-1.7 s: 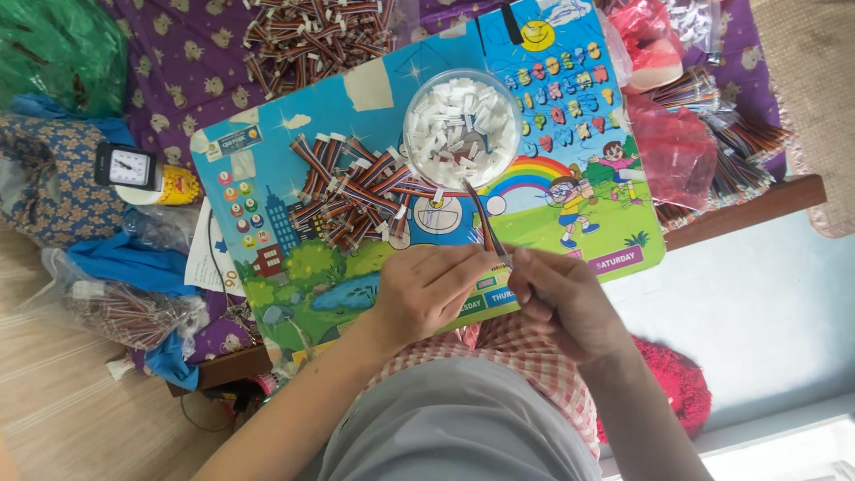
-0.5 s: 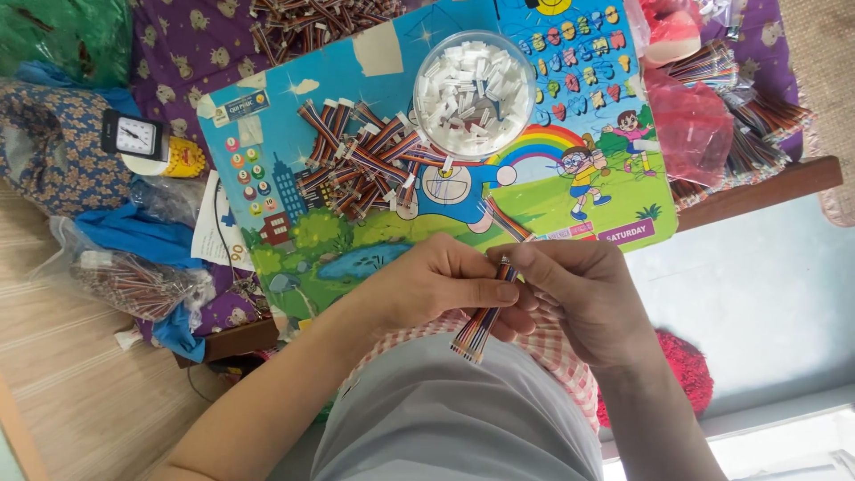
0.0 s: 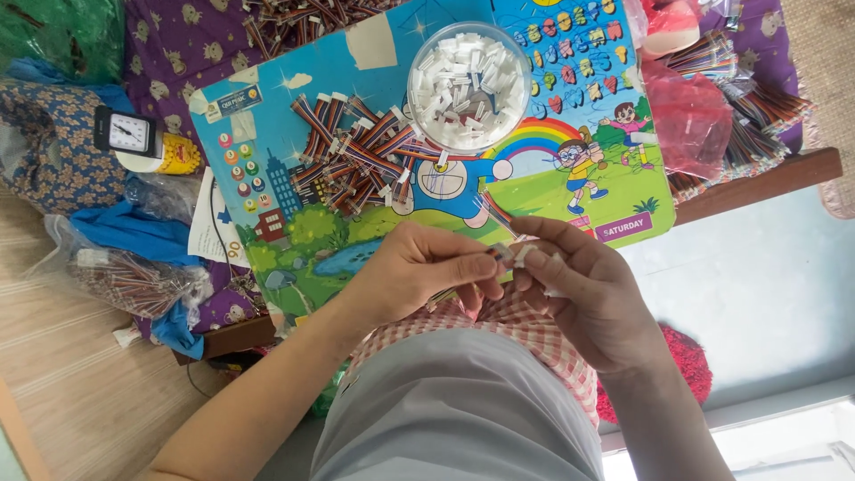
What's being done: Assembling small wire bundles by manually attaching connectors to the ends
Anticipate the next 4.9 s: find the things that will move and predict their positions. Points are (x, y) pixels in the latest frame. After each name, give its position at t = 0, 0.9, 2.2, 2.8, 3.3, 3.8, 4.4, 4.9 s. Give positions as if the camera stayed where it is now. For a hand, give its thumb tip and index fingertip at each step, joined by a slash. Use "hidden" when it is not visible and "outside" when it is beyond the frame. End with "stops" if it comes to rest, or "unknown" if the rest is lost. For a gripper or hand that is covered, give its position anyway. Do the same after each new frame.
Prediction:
multicolored wire bundle: (481, 270) (479, 321) (477, 284) (481, 264) (464, 260) (471, 246) (493, 262) (394, 139)
small white connector: (522, 254) hidden (503, 286) (503, 262) (494, 265) (507, 252) (506, 259) hidden
left hand: (495, 272)/(509, 267) (490, 333)/(498, 334) (480, 295)/(490, 300) (483, 273)/(495, 294) (469, 260)/(471, 284) (495, 257)/(481, 243) (491, 264)/(491, 264) (401, 183)/(406, 151)
right hand: (531, 261)/(519, 225) (475, 312)/(464, 296) (513, 294)/(504, 274) (506, 273)/(509, 262) (492, 273)/(498, 262) (511, 261)/(508, 249) (511, 268)/(503, 255) (527, 241)/(542, 228)

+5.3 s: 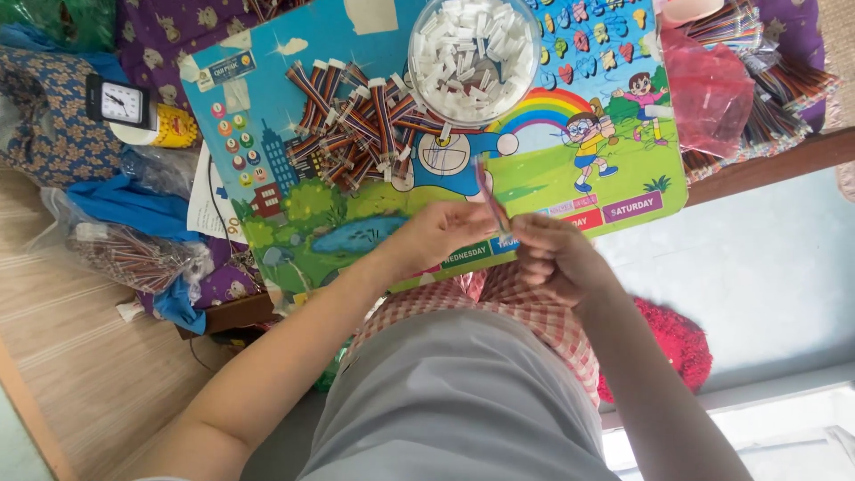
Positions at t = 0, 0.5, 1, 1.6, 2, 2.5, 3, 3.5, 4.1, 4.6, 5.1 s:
multicolored wire bundle: (492, 198) (489, 199) (477, 204) (480, 278) (469, 250) (483, 269) (480, 264) (450, 271) (465, 262) (474, 262) (477, 255)
small white connector: hidden hidden hidden hidden hidden (531, 251) (512, 253) (505, 265) (499, 263) (500, 261) (498, 252)
left hand: (495, 227)/(509, 219) (498, 224)/(493, 226) (502, 223)/(515, 220) (515, 274)/(525, 277) (501, 233)/(509, 232) (497, 276)/(509, 275) (497, 270)/(508, 274) (484, 272)/(492, 282) (474, 272)/(488, 275) (479, 267)/(489, 273) (480, 258)/(494, 267)
right hand: (512, 226)/(508, 227) (500, 245)/(490, 254) (507, 256)/(499, 252) (506, 233)/(482, 225) (530, 210)/(508, 196) (533, 242)/(520, 223) (504, 254)/(497, 236) (518, 274)/(505, 254) (508, 269)/(495, 253) (503, 271)/(499, 251) (496, 264)/(502, 249)

